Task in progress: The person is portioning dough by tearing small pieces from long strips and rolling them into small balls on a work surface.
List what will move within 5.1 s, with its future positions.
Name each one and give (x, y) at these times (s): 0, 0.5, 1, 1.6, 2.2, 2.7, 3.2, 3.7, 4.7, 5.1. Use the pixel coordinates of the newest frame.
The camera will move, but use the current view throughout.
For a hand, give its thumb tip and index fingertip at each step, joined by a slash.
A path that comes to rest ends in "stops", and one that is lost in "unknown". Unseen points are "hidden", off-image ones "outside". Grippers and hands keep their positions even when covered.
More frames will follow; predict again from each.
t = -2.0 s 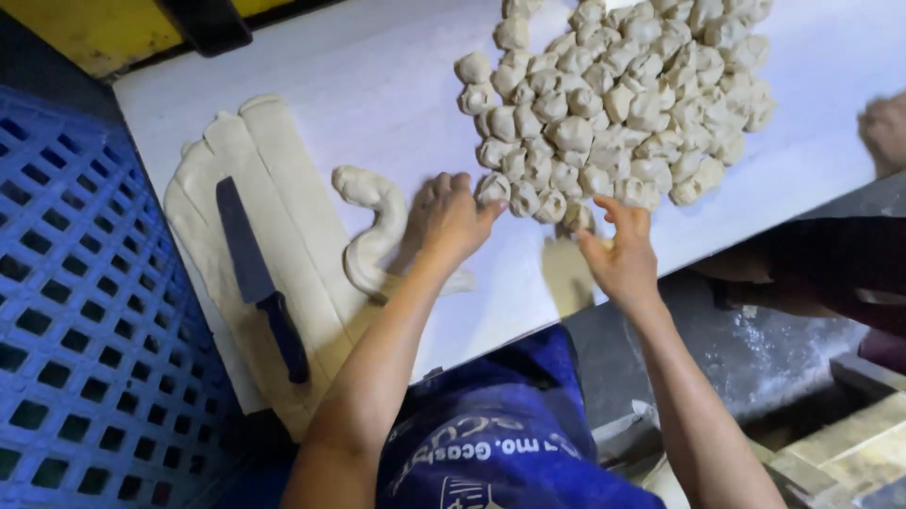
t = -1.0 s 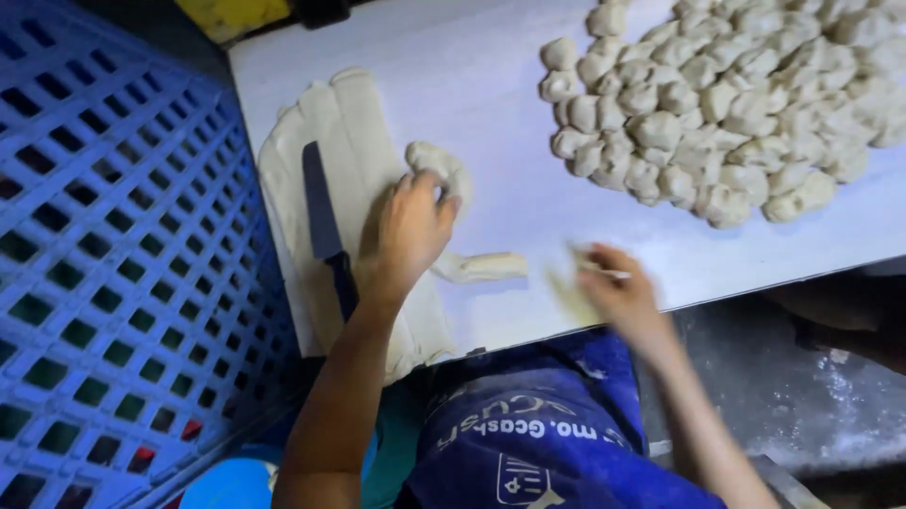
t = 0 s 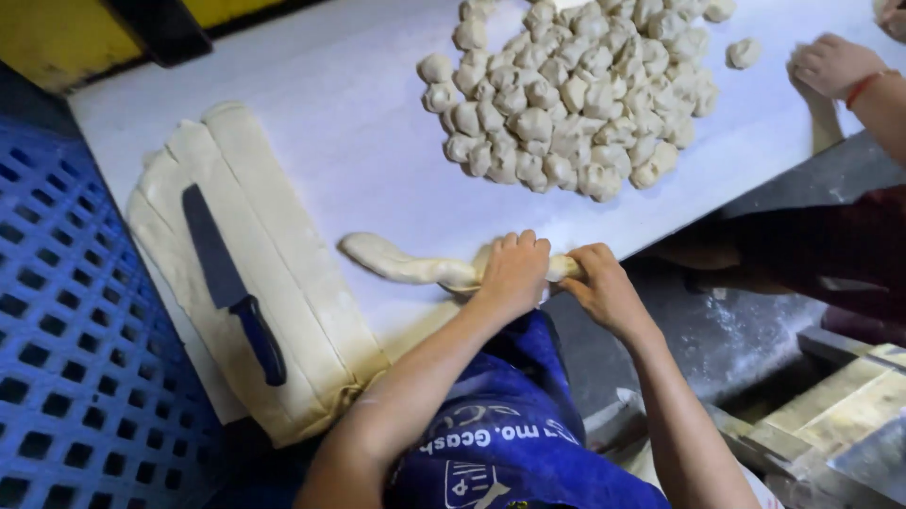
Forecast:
long dough rope: (460, 271) (453, 279) (436, 268) (432, 268) (427, 269) (405, 275) (412, 266) (408, 271) (396, 256) (389, 261)
small dough piece: hidden hidden hidden hidden hidden hidden hidden hidden (458, 192) (479, 186)
left hand: (540, 283)/(542, 252) (550, 289)/(546, 273) (509, 283)/(504, 258) (524, 252)/(513, 224) (497, 269)/(498, 263) (458, 282)/(453, 267) (492, 271)/(465, 220) (457, 277)/(450, 260) (432, 258)/(430, 259) (483, 195)/(463, 182)
right hand: (564, 285)/(563, 256) (562, 249)/(556, 263) (560, 238)/(563, 229) (469, 393)/(471, 395) (507, 246)/(516, 266) (463, 247)/(458, 253) (449, 335)/(457, 296) (460, 232)/(464, 250) (437, 246)/(448, 254) (564, 237)/(582, 189)

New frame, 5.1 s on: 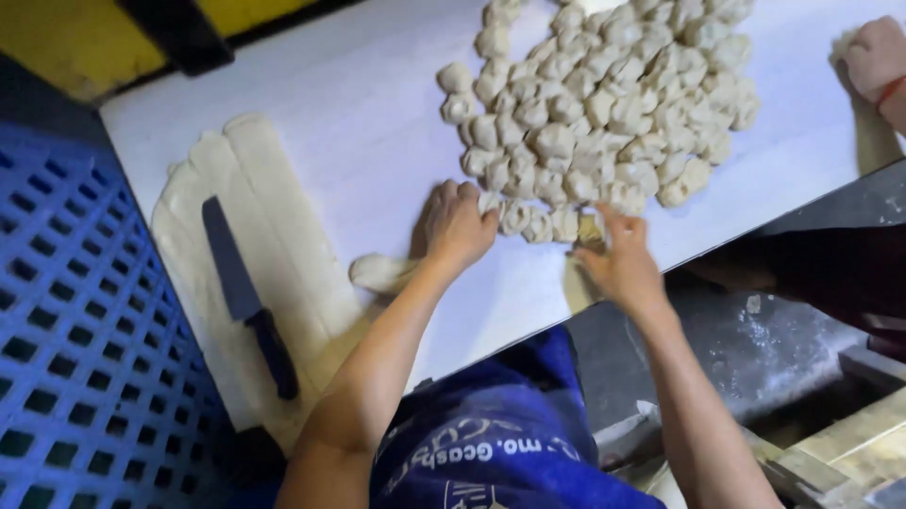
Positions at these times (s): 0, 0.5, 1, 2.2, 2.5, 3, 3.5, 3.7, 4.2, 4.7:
long dough rope: (399, 274) (399, 274) (391, 275) (493, 280) (477, 248) (471, 264) (449, 216) (505, 267) (500, 264) (456, 253)
small dough piece: (590, 226) (648, 200) hidden hidden hidden hidden hidden hidden hidden hidden
small dough piece: (565, 225) (623, 193) hidden hidden hidden hidden hidden hidden hidden hidden
small dough piece: (538, 225) (611, 173) hidden hidden hidden hidden hidden hidden hidden hidden
small dough piece: (514, 218) (605, 162) hidden hidden hidden hidden hidden hidden hidden hidden
small dough piece: (491, 205) (623, 156) hidden hidden hidden hidden hidden hidden hidden hidden
small dough piece: hidden hidden hidden hidden (501, 355) (553, 219) stops
small dough piece: hidden hidden hidden hidden hidden hidden (482, 350) (523, 212) stops
left hand: (495, 214)/(475, 200) (650, 176)/(622, 151) (400, 331)/(391, 253) (515, 290)/(516, 271) (510, 249)/(496, 237) (461, 283)/(459, 252) (465, 212)/(454, 222) (490, 294)/(497, 240) (489, 291)/(488, 266) (464, 287)/(448, 237)
right hand: (579, 258)/(601, 207) (639, 211)/(639, 177) (485, 294)/(486, 241) (525, 244)/(529, 264) (481, 364)/(508, 386) (486, 241)/(480, 258) (459, 371)/(452, 354) (515, 262)/(515, 239) (503, 241)/(503, 259) (490, 284)/(506, 233)

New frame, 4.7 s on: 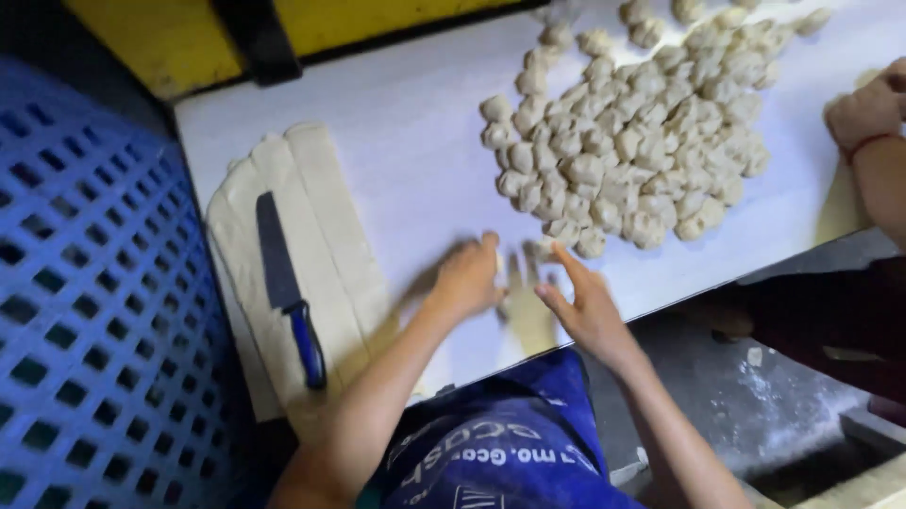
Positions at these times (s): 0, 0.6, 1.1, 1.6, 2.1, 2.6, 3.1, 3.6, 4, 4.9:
blue-handled knife: (287, 291) (287, 291) (287, 291) (287, 291) (287, 291) (287, 291) (287, 291) (415, 255) (466, 273) (274, 267)
long dough rope: (488, 269) (526, 285) (544, 301) hidden hidden hidden hidden hidden hidden hidden
small dough piece: (589, 242) (589, 242) (589, 242) (587, 236) (641, 266) hidden hidden hidden hidden hidden
small dough piece: (562, 230) (562, 230) (562, 230) (562, 230) (631, 251) hidden hidden hidden hidden hidden
small dough piece: (539, 250) (539, 239) (539, 239) (539, 239) (616, 259) hidden hidden hidden hidden hidden
left hand: (504, 293)/(492, 246) (518, 295)/(504, 265) (527, 301)/(549, 327) (530, 282)/(530, 272) (640, 260)/(635, 226) (599, 247)/(609, 247) (315, 380)/(282, 375) (336, 391)/(323, 374) (237, 392)/(239, 388) (236, 435)/(229, 412)
right hand: (537, 286)/(553, 242) (538, 257)/(531, 270) (541, 279)/(546, 295) (593, 271)/(595, 251) (625, 276)/(640, 249) (650, 186)/(648, 187) (314, 425)/(307, 412) (396, 303)/(395, 290) (461, 296)/(466, 302) (218, 318)/(190, 264)

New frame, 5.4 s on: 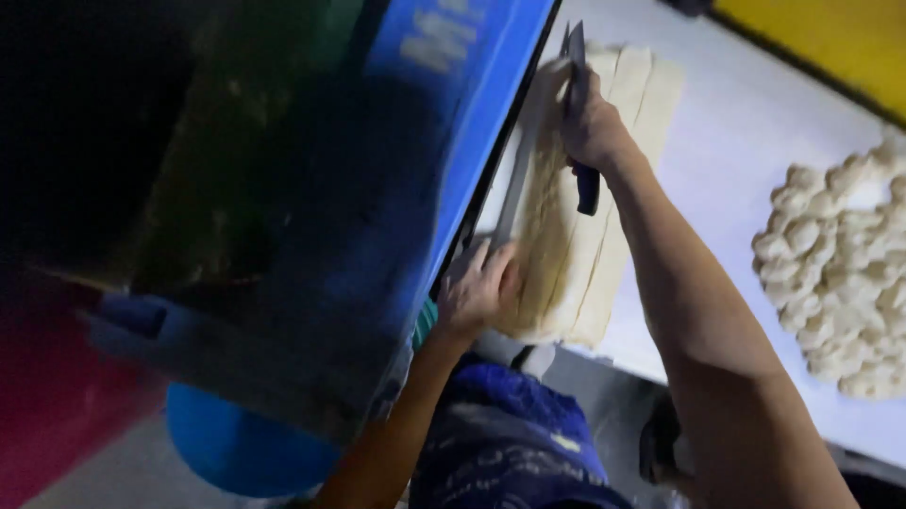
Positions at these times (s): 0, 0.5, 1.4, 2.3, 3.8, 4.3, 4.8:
blue-handled knife: (580, 117) (547, 380) (623, 231) stops
long dough strip: (527, 191) (527, 191) (528, 190) (538, 154) (715, 339) (705, 319) (655, 295)
left hand: (511, 266)/(512, 246) (513, 331)/(526, 290) (538, 285)/(532, 235) (631, 82)/(606, 98) (787, 343)/(765, 329) (818, 343)/(813, 311) (805, 353)/(769, 326)
right hand: (566, 129)/(581, 73) (539, 391)/(546, 325) (529, 344)/(533, 288) (632, 281)/(624, 258) (772, 376)/(809, 347) (770, 380)/(813, 347) (746, 383)/(774, 355)

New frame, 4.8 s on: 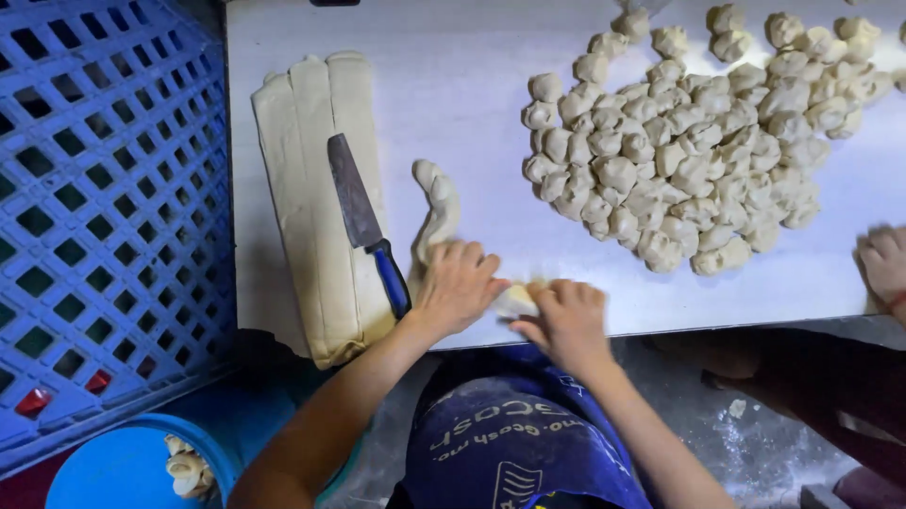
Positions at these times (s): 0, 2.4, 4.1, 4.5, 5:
long dough strip: (450, 269) (459, 285) (477, 272) (466, 290) (470, 296)
left hand: (514, 284)/(493, 268) (529, 294)/(513, 271) (529, 269)/(526, 265) (532, 328)/(545, 286) (582, 329)/(580, 303)
right hand: (515, 328)/(534, 288) (552, 273)/(546, 259) unknown

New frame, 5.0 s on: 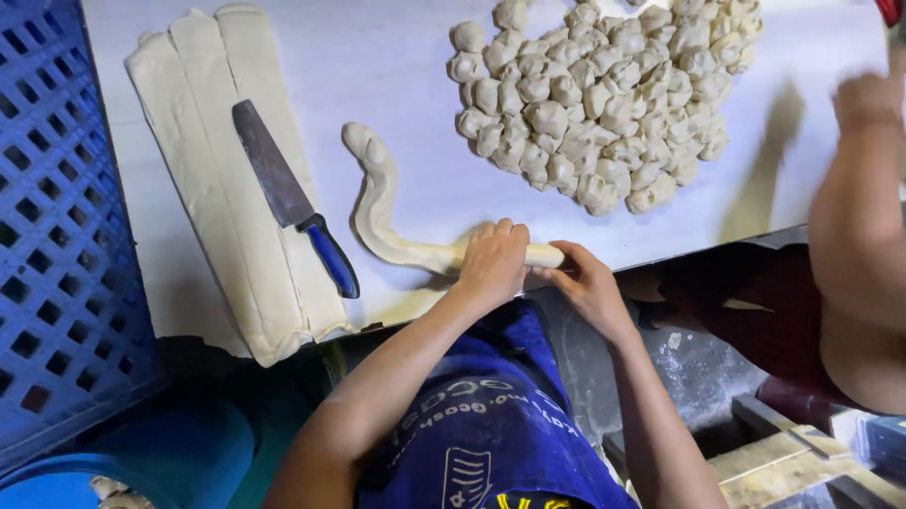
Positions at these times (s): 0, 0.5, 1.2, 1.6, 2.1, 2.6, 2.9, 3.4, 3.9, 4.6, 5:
long dough strip: (411, 253) (406, 252) (401, 249) (387, 238) (374, 242) (380, 242) (372, 222) (371, 227) (368, 226) (413, 232) (464, 238)
small dough piece: hidden hidden hidden hidden hidden hidden (485, 248) (419, 88) stops
small dough piece: hidden hidden hidden hidden hidden hidden hidden hidden (487, 169) (439, 128) (439, 128)
left hand: (525, 269)/(520, 244) (521, 268)/(523, 248) (495, 246)/(493, 228) (494, 257)/(493, 228) (494, 257)/(483, 199) (484, 249)/(483, 228) (483, 219)/(464, 181) (455, 260)/(443, 216) (479, 239)/(468, 200) (396, 202)/(366, 157) (507, 257)/(501, 217)
right hand: (543, 270)/(553, 240) (533, 228)/(532, 248) (668, 204)/(653, 175) (500, 210)/(500, 224) (522, 201)/(522, 161) (489, 201)/(492, 221) (471, 270)/(469, 263) (453, 204)/(453, 221) (466, 223)/(472, 185) (463, 266)/(457, 237) (548, 259)/(575, 216)

